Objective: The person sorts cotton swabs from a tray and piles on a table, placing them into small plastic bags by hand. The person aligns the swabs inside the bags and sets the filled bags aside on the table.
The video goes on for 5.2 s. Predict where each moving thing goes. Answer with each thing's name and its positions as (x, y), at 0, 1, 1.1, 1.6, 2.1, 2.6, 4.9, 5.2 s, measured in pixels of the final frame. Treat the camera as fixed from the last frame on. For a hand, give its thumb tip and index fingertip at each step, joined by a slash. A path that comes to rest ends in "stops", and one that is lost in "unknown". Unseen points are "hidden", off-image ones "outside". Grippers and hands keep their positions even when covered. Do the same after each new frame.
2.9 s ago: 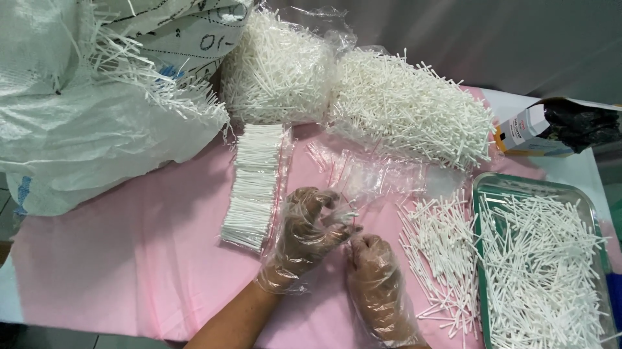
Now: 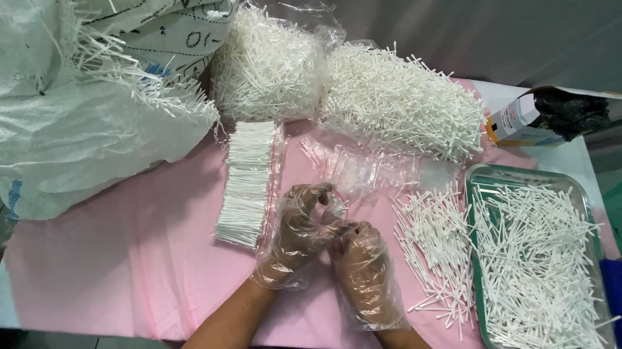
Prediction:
small clear zip bag of cotton swabs: (333, 213) (337, 216) (337, 217) (338, 218) (334, 211) (342, 207) (350, 200) (354, 203)
left hand: (336, 219)/(330, 194) (318, 225)/(315, 208) (334, 231)/(328, 205) (330, 234)/(337, 214) (309, 219)/(331, 222) (354, 211)/(345, 193) (332, 193)/(338, 201) (369, 190)/(379, 198)
right hand: (372, 256)/(372, 255) (380, 222)/(372, 213) (374, 220)/(364, 212) (341, 200)/(349, 199) (368, 219)/(368, 195) (339, 212)/(336, 205) (377, 188)/(373, 191) (390, 192)/(391, 186)

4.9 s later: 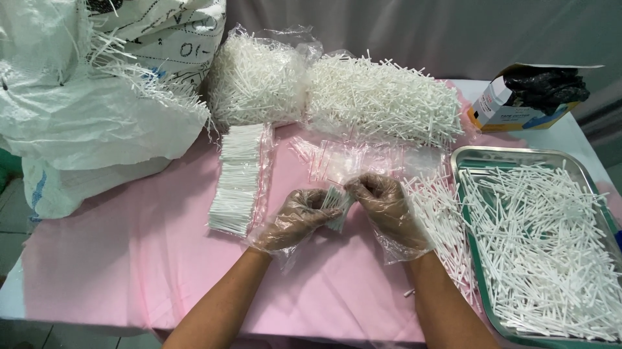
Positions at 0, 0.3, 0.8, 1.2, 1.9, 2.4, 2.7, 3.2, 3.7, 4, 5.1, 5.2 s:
small clear zip bag of cotton swabs: (336, 206) (337, 204) (335, 204) (338, 205) (341, 215) (343, 218) (338, 208) (337, 209) (339, 211) (340, 213) (351, 202) (352, 201)
left hand: (321, 202)/(326, 208) (354, 195)/(364, 201) (368, 179)/(371, 181) (309, 191)/(283, 184) (320, 178)/(301, 175) (363, 167)/(328, 164) (330, 164)/(307, 163) (330, 180)/(311, 179) (325, 191)/(310, 190) (324, 189)/(310, 189) (290, 187)/(281, 189) (301, 186)/(299, 187)
right hand: (359, 190)/(356, 194) (364, 186)/(365, 181) (367, 184)/(365, 173) (359, 194)/(364, 198) (355, 185)/(354, 196) (355, 178)/(355, 188) (367, 181)/(367, 190) (383, 191)/(383, 198) (389, 188)/(389, 194) (381, 190)/(382, 196) (365, 188)/(366, 192) (367, 186)/(368, 190)

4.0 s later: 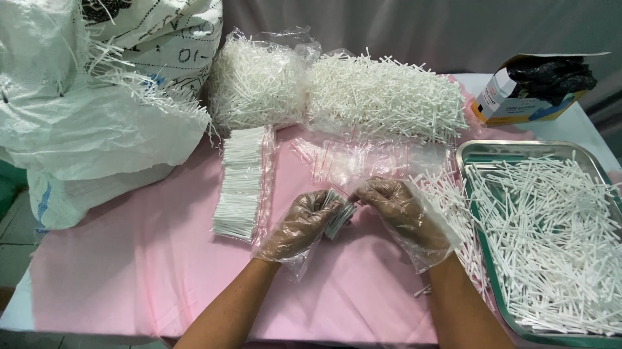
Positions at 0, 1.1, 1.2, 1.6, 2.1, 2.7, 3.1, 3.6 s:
small clear zip bag of cotton swabs: (339, 212) (346, 200) (347, 200) (350, 199) (353, 193) (347, 192) (302, 184) (239, 190)
left hand: (323, 189)/(309, 189) (287, 187)/(279, 190) (298, 186)/(296, 187) (320, 203)/(303, 224) (332, 203)/(338, 198) (325, 196)/(328, 203) (277, 175)/(282, 182) (215, 156)/(216, 167)
right hand: (378, 188)/(379, 193) (360, 185)/(361, 190) (362, 184)/(363, 188) (365, 182)/(366, 186) (375, 173)/(376, 179) (371, 175)/(374, 178) (325, 172)/(328, 183) (259, 193)/(264, 202)

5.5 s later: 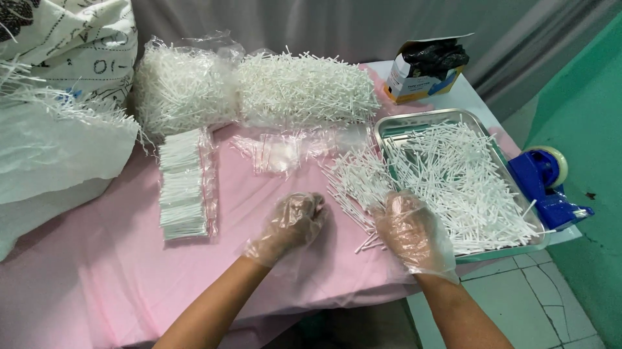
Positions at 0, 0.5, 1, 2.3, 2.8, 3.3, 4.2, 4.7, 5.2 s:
bunch of white cotton swabs: hidden hidden (387, 197) (318, 182) (319, 183) (317, 188) (301, 178) (310, 183) (307, 204)
left hand: (273, 214)/(281, 206) (293, 195)/(312, 171) (292, 197)/(299, 182) (298, 202)/(308, 175) (324, 204)/(324, 202) (304, 196)/(300, 207) (299, 187)/(300, 187) (298, 173)/(299, 153) (309, 191)/(312, 191)
right hand: (371, 210)/(394, 199) (396, 204)/(386, 195) (386, 223)/(386, 201) (317, 188)/(315, 180) (317, 199)/(315, 190) (320, 177)/(308, 147) (306, 201)/(304, 205) (326, 200)/(318, 207) (301, 216)/(307, 217)

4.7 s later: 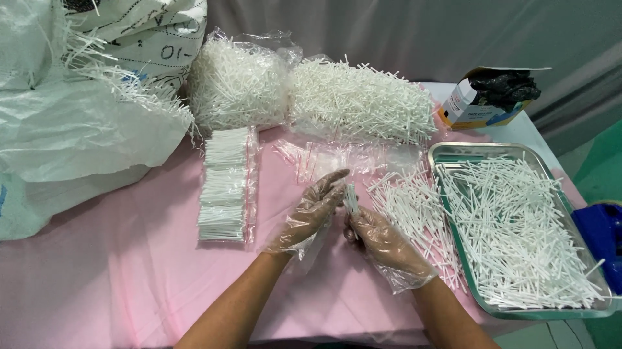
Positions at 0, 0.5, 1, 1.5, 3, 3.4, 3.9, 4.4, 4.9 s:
bunch of white cotton swabs: (351, 202) (343, 222) (340, 226) (338, 224) (345, 232) (347, 233) (344, 232) (342, 232) (337, 233)
left hand: (347, 192)/(348, 169) (349, 210)/(352, 210) (310, 192)/(343, 191) (306, 213)/(317, 206) (319, 210)/(333, 187) (333, 222)/(340, 191) (326, 242)/(333, 229) (334, 225)/(329, 218) (318, 228)/(312, 223)
right hand: (365, 223)/(356, 229) (334, 234)/(339, 235) (351, 245)/(359, 253) (344, 237)/(349, 235) (368, 252)/(353, 228) (366, 255)/(342, 235) (366, 250)/(359, 231) (350, 254)/(358, 235) (369, 253)/(359, 239)

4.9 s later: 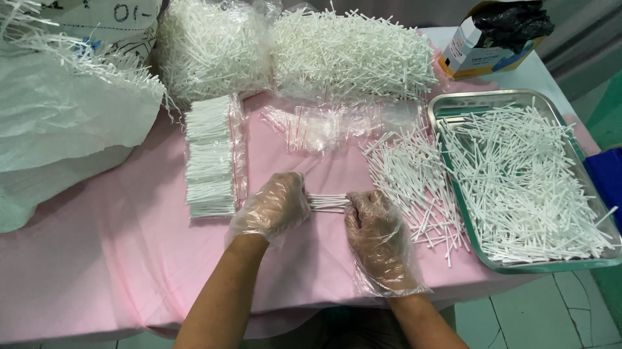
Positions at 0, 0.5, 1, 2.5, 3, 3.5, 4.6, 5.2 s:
bunch of white cotton swabs: hidden hidden hidden hidden (411, 168) (346, 183) (367, 157) (347, 167)
left hand: (308, 199)/(301, 194) (307, 222)/(323, 167) (319, 200)/(314, 195) (334, 177)/(328, 166) (336, 174)/(336, 163) (341, 154)/(347, 154) (363, 187)/(359, 192) (331, 152)/(334, 135)
right hand: (361, 220)/(350, 207) (356, 211)/(354, 202) (345, 213)/(355, 191) (389, 183)/(401, 195) (387, 187)/(389, 201) (350, 190)/(356, 214) (356, 159)/(350, 166) (350, 198)/(354, 178)

